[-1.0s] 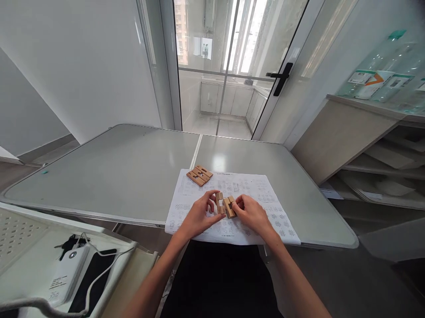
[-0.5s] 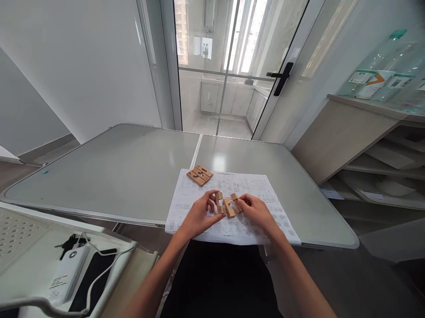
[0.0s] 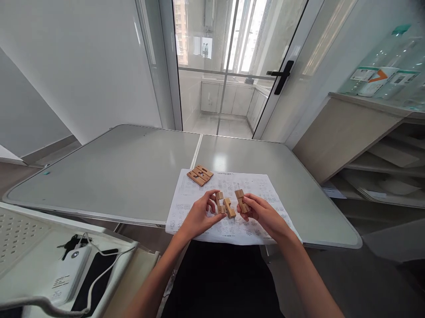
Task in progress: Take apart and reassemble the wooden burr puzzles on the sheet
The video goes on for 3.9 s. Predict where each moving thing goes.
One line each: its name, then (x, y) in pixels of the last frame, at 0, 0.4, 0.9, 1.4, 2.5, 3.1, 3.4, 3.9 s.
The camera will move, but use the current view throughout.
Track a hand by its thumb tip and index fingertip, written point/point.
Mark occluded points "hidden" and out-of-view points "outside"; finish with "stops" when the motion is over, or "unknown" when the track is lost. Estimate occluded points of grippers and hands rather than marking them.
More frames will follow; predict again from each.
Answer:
notched wooden puzzle piece: (220, 202) (223, 204) (223, 206) (224, 205) (224, 207) (224, 213) stops
notched wooden puzzle piece: (242, 201) (238, 203) (233, 206) (230, 206) (219, 207) stops
left hand: (226, 216)/(221, 193) (227, 218)/(223, 193) (229, 219)/(225, 195) (230, 221)/(226, 193) (228, 223)/(226, 193) (230, 227)/(227, 200) stops
right hand: (244, 196)/(241, 204) (243, 195)/(239, 204) (238, 199)/(233, 206) (235, 201)/(236, 214) (228, 195)/(223, 215) (224, 200)/(221, 214) stops

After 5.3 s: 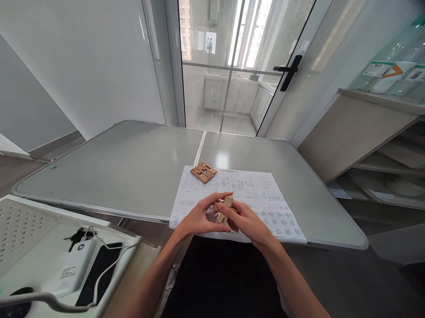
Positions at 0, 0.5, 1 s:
right hand: (218, 204)/(223, 218) (225, 197)/(224, 216) (222, 198)/(220, 214)

